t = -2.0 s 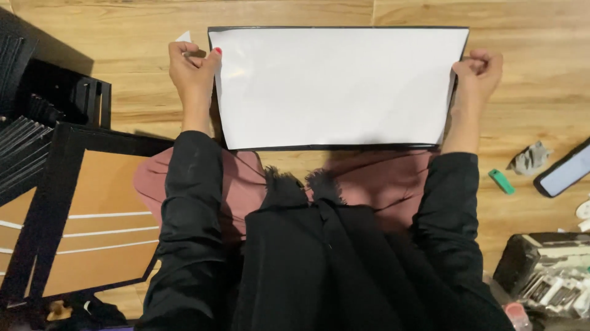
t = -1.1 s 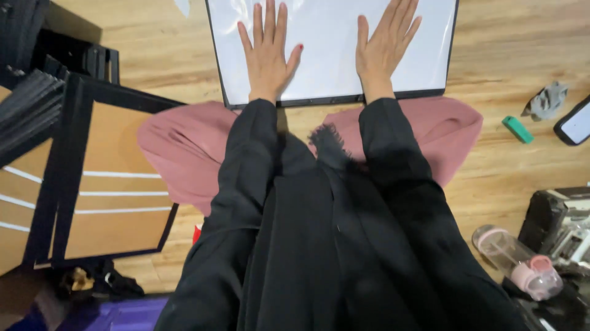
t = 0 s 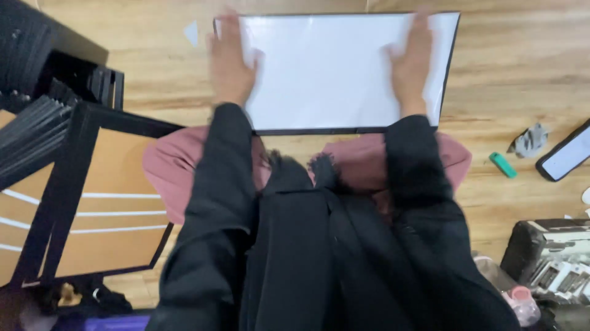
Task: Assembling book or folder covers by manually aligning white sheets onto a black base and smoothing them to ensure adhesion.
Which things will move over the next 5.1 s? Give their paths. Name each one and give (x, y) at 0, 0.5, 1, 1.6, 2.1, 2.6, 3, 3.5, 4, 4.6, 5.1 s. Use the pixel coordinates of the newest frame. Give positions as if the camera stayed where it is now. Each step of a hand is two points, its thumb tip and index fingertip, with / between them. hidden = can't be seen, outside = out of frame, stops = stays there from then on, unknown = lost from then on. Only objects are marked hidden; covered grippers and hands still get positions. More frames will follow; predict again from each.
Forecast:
white glossy sheet: (337, 74) (339, 78) (342, 71) (341, 78) (341, 85) (341, 80) (331, 74) (325, 85) (333, 71) stops
grey cloth: (528, 142) (528, 142) (528, 142) (528, 142) (528, 142) (528, 142) (528, 142) (528, 142) (528, 142) (528, 142) (407, 87)
left hand: (262, 62)/(244, 27) (290, 89)/(271, 58) (302, 75)/(272, 41) (221, 31)/(179, 23) (190, 30)/(162, 25) (235, 66)/(192, 56) (305, 90)/(291, 55) (318, 79)/(311, 45) (270, 87)/(241, 71) (211, 79)/(188, 74) (269, 71)/(251, 44)
right hand: (388, 55)/(413, 26) (335, 82)/(363, 56) (362, 79)/(398, 53) (351, 84)/(382, 53) (350, 85)/(381, 55) (350, 88)/(382, 57) (354, 89)/(380, 60) (363, 81)/(389, 52) (420, 81)/(458, 81) (486, 100)/(512, 100) (409, 83)/(415, 73)

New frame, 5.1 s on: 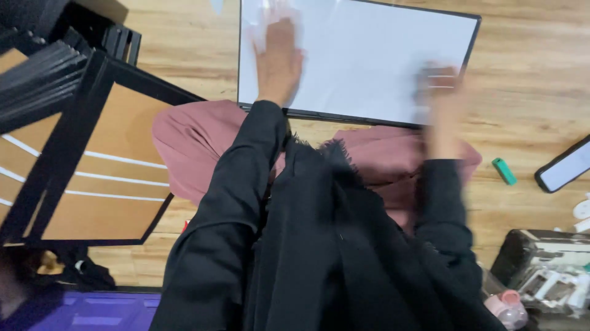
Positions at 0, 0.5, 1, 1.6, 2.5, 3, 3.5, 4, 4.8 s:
grey cloth: (431, 81) (326, 42) (303, 40) (248, 3) (240, 34) (236, 51) (308, 69) (284, 49) (327, 89)
left hand: (295, 51)/(281, 21) (305, 52)/(296, 17) (287, 47)/(272, 15) (282, 105)/(282, 81) (283, 103)/(283, 83) (285, 107)/(284, 92) (277, 102)/(277, 85) (272, 89)/(244, 23) (261, 71)/(274, 15)
right hand: (431, 80)/(437, 70) (332, 53)/(331, 55) (315, 52)/(312, 55) (271, 35)/(261, 29) unknown

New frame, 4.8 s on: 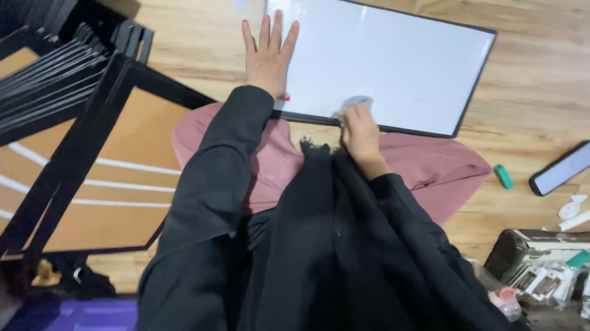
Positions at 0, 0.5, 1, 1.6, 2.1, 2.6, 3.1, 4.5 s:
grey cloth: (356, 105) (382, 106) (491, 38) (499, 59) (419, 114) (272, 87) (470, 135) (525, 191)
left hand: (280, 80)/(300, 25) (292, 72)/(309, 27) (288, 100)/(295, 25) (286, 99)/(287, 21) (286, 89)/(285, 25) (268, 61)/(278, 30) (277, 89)/(279, 28) (285, 33)/(262, 42)
right hand: (348, 115)/(340, 110) (370, 112)/(367, 108) (463, 39)/(474, 35) (467, 69)/(466, 70) (405, 116)/(402, 110) (255, 101)/(252, 92) (462, 131)/(471, 127) (500, 58)/(483, 80)

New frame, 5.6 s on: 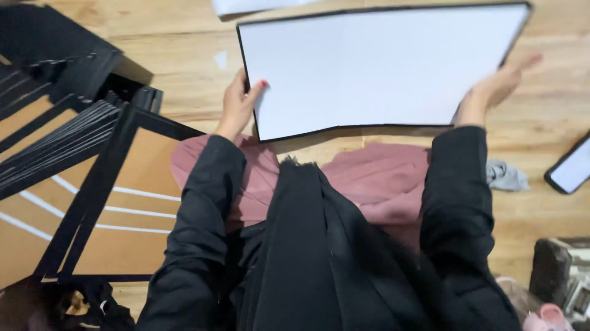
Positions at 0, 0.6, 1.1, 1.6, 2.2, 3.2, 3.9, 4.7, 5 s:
white glossy sheet: (369, 70) (354, 75) stops
black cover with white lining: (369, 71) (354, 76) stops
grey cloth: (506, 177) (500, 167) (418, 120) (354, 36) hidden hidden (390, 117) (466, 132) (479, 139)
left hand: (261, 80)/(255, 69) (286, 90)/(265, 61) (326, 99)/(325, 73) (327, 99)/(325, 71) (317, 93)/(311, 66) (320, 93)/(312, 64) (320, 95)/(314, 67) (299, 104)/(288, 75) (282, 130)/(260, 111)
right hand: (536, 57)/(513, 55) (484, 143)/(508, 135) (425, 117)/(428, 106) (354, 45)/(361, 47) unknown

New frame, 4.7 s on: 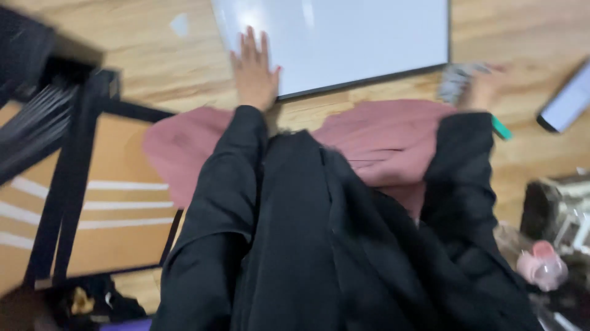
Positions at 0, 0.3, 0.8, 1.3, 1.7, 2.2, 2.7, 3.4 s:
grey cloth: (459, 81) (476, 85) (481, 115) (486, 150) stops
black-edged brown cardboard cover: (124, 193) (124, 193) (124, 193) (148, 176) (138, 183) outside outside (338, 23)
left hand: (279, 66)/(263, 31) (265, 98)/(237, 79) (85, 190)/(37, 205) (101, 255)/(91, 274) (119, 254)/(106, 265) outside outside (245, 58)/(223, 41)
right hand: (499, 67)/(492, 75) (502, 107)/(485, 83) unknown

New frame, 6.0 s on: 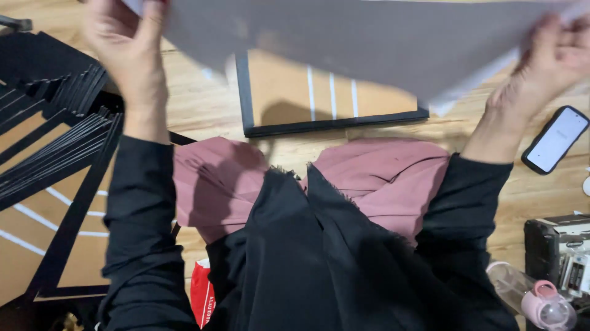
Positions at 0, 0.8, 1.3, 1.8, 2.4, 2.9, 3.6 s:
white glossy sheet: (360, 41) (329, 80) (328, 80) (333, 82) (330, 85) stops
left hand: outside (240, 55)/(236, 56) (241, 53)/(236, 57) (239, 57)/(235, 61) stops
right hand: (551, 14)/(575, 12) (423, 39)/(425, 38) (419, 37)/(422, 38) (421, 43)/(424, 42) (423, 47)/(427, 44) (417, 42)/(422, 42) (420, 48)/(423, 47)

